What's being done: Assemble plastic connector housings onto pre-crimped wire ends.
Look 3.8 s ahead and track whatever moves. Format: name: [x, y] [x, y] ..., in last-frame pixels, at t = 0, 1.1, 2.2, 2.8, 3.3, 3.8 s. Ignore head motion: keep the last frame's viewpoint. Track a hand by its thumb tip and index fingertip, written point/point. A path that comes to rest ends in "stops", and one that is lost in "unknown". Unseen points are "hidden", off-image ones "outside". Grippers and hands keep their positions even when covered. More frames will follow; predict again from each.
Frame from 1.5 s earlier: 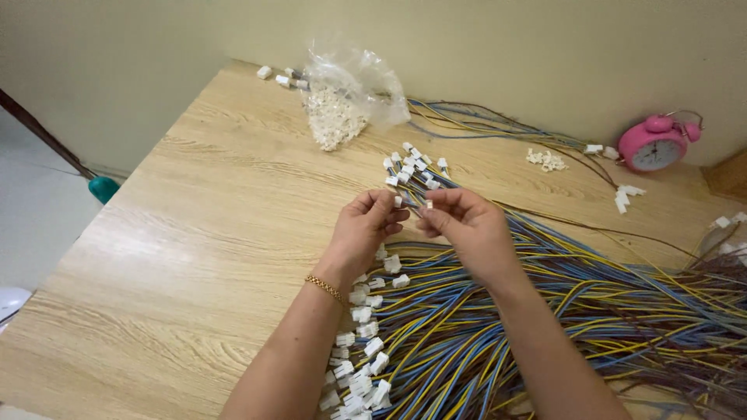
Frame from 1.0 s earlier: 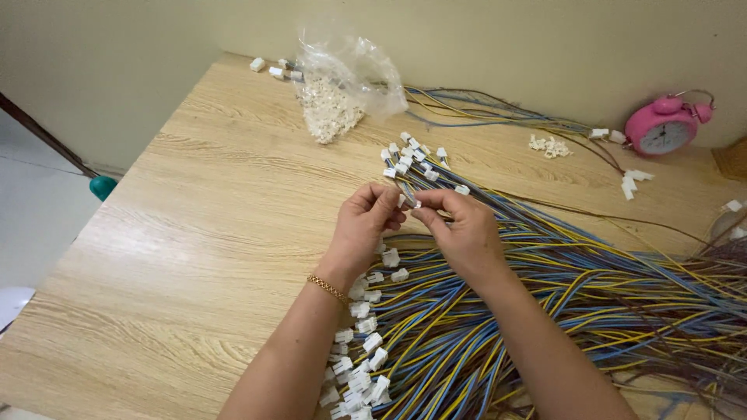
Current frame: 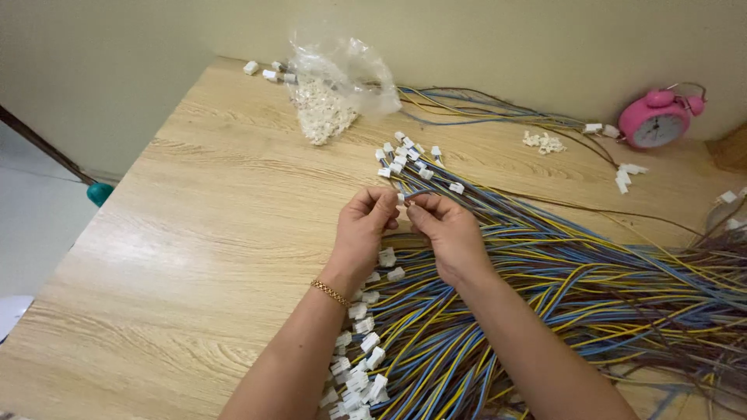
wire harness with white connector: [402, 197] [405, 201] [385, 199] [382, 198] [386, 193] [387, 191]
left hand: [390, 194]/[395, 198] [396, 195]/[397, 206] [377, 192]/[380, 192] [374, 189]/[378, 187] stops
right hand: [414, 208]/[411, 203] [411, 205]/[407, 206] [525, 146]/[533, 142] [537, 147]/[543, 146] [398, 220]/[391, 217] [399, 207]/[395, 200]

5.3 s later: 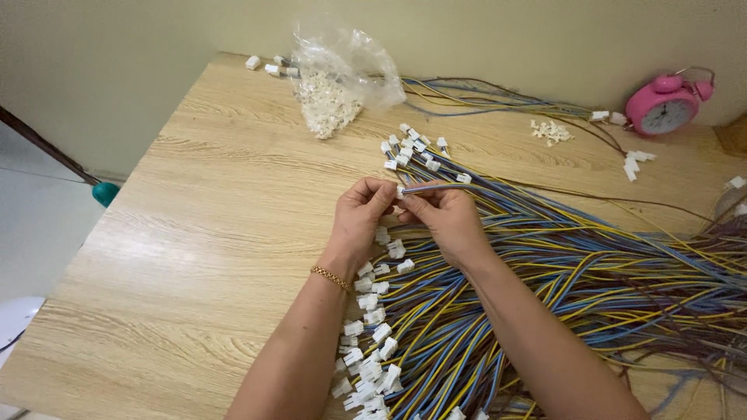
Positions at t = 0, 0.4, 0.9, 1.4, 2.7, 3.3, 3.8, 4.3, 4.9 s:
wire harness with white connector: hidden hidden hidden hidden [393, 186] [400, 196] [396, 189] [413, 196] [409, 198]
small white plastic clip: hidden hidden hidden hidden [423, 192] [421, 200] [414, 204] hidden hidden
left hand: [391, 186]/[393, 192] [388, 193]/[390, 194] [393, 200]/[401, 200] [460, 169]/[459, 164] [389, 187]/[391, 178] [395, 194]/[403, 188] [391, 188]/[395, 182] [406, 199]/[407, 192] [403, 202]/[405, 196]
right hand: [407, 197]/[403, 193] [419, 215]/[413, 221] [546, 151]/[554, 152] [550, 131]/[558, 138] [427, 198]/[419, 184] [422, 207]/[422, 193] [414, 211]/[411, 196] [425, 200]/[420, 196] [420, 207]/[415, 203]

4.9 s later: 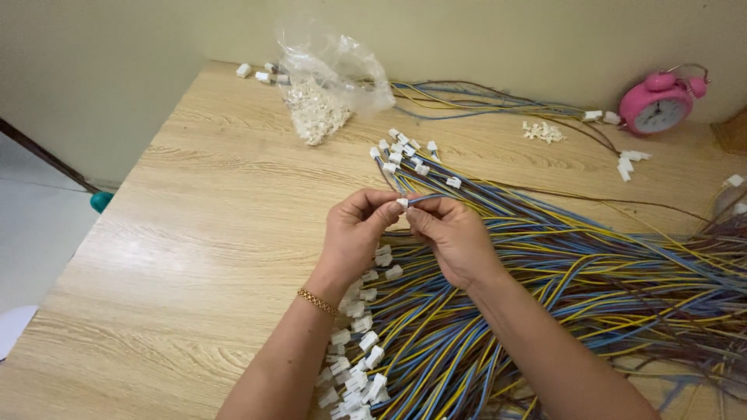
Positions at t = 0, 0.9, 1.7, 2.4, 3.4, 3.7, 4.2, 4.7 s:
wire harness with white connector: [403, 203] [399, 205] [399, 204] [406, 208] [378, 200] stops
left hand: [396, 207]/[399, 200] [392, 207]/[396, 203] [392, 206]/[397, 201] [397, 212]/[398, 208] [372, 203]/[375, 196] [371, 203]/[374, 198] [370, 200]/[372, 195] [373, 196]/[374, 192]
right hand: [414, 211]/[409, 207] [412, 211]/[408, 209] [412, 209]/[406, 208] [418, 212]/[414, 212] [559, 129]/[556, 120] [524, 141]/[529, 132] [527, 113]/[525, 116] [387, 224]/[384, 217]

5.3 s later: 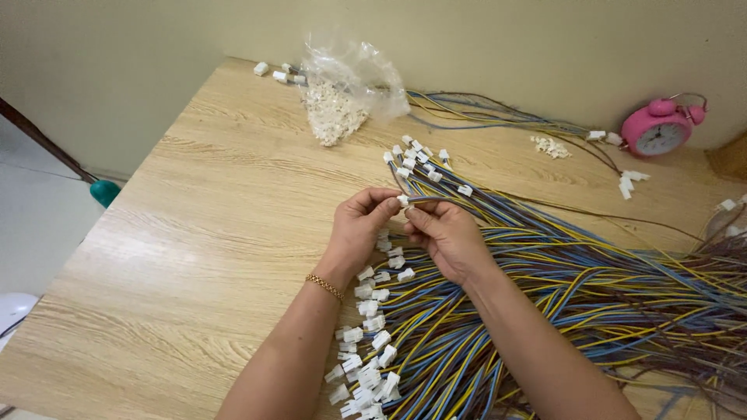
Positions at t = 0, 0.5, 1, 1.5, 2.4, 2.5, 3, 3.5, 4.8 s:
left hand: [396, 203]/[400, 196] [398, 205]/[402, 199] [396, 206]/[400, 197] [402, 205]/[405, 200] [396, 222]/[402, 216] [397, 222]/[405, 222] [399, 209]/[400, 207] [468, 187]/[464, 183] [420, 183]/[428, 178]
right hand: [414, 211]/[407, 205] [413, 211]/[407, 208] [414, 208]/[408, 206] [417, 211]/[412, 207] [556, 123]/[557, 115] [538, 133]/[541, 125] [523, 142]/[534, 137] [531, 112]/[537, 117] [451, 188]/[450, 176]

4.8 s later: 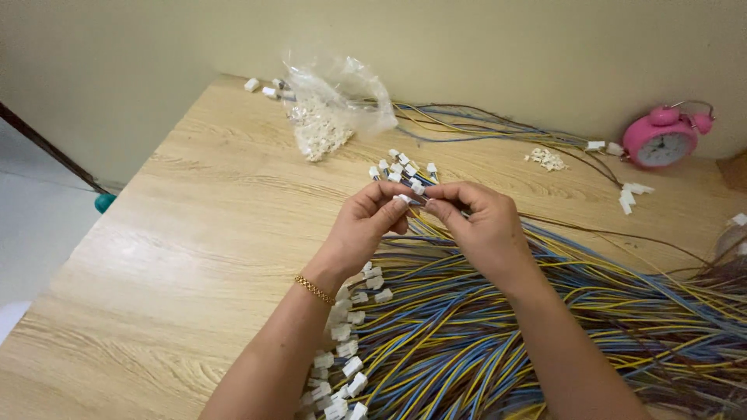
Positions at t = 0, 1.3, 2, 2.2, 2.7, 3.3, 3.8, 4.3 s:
left hand: [401, 201]/[409, 195] [396, 195]/[394, 185] [407, 202]/[412, 196] [407, 201]/[414, 192] [407, 202]/[413, 193] [409, 202]/[415, 194] [405, 206]/[411, 200] [393, 200]/[399, 195]
right hand: [429, 206]/[429, 194] [416, 214]/[414, 206] [420, 209]/[416, 207] [421, 209]/[418, 204] [422, 207]/[419, 199] [421, 209]/[417, 197] [416, 208]/[411, 206] [528, 155]/[530, 148]

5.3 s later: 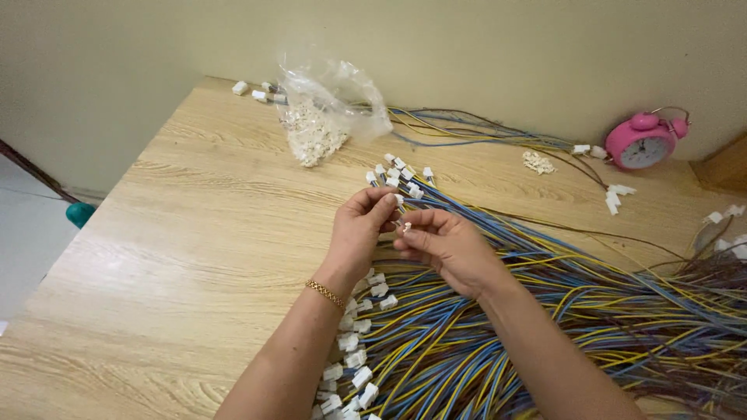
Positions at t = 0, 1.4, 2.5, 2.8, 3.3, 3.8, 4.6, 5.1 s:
wire harness with white connector: [398, 199] [400, 198] [414, 208] [415, 207] [412, 205] [417, 215] [407, 211] [408, 212]
left hand: [391, 199]/[395, 193] [393, 198]/[397, 191] [408, 207]/[414, 204] [410, 206]/[413, 201] [404, 206]/[409, 199] [410, 214]/[414, 210] [396, 206]/[405, 206] [398, 207]/[404, 205]
right hand: [410, 230]/[406, 223] [416, 224]/[408, 216] [424, 215]/[415, 208] [424, 214]/[417, 213] [426, 213]/[417, 212] [426, 219]/[420, 217] [420, 216]/[410, 215] [419, 219]/[411, 218]

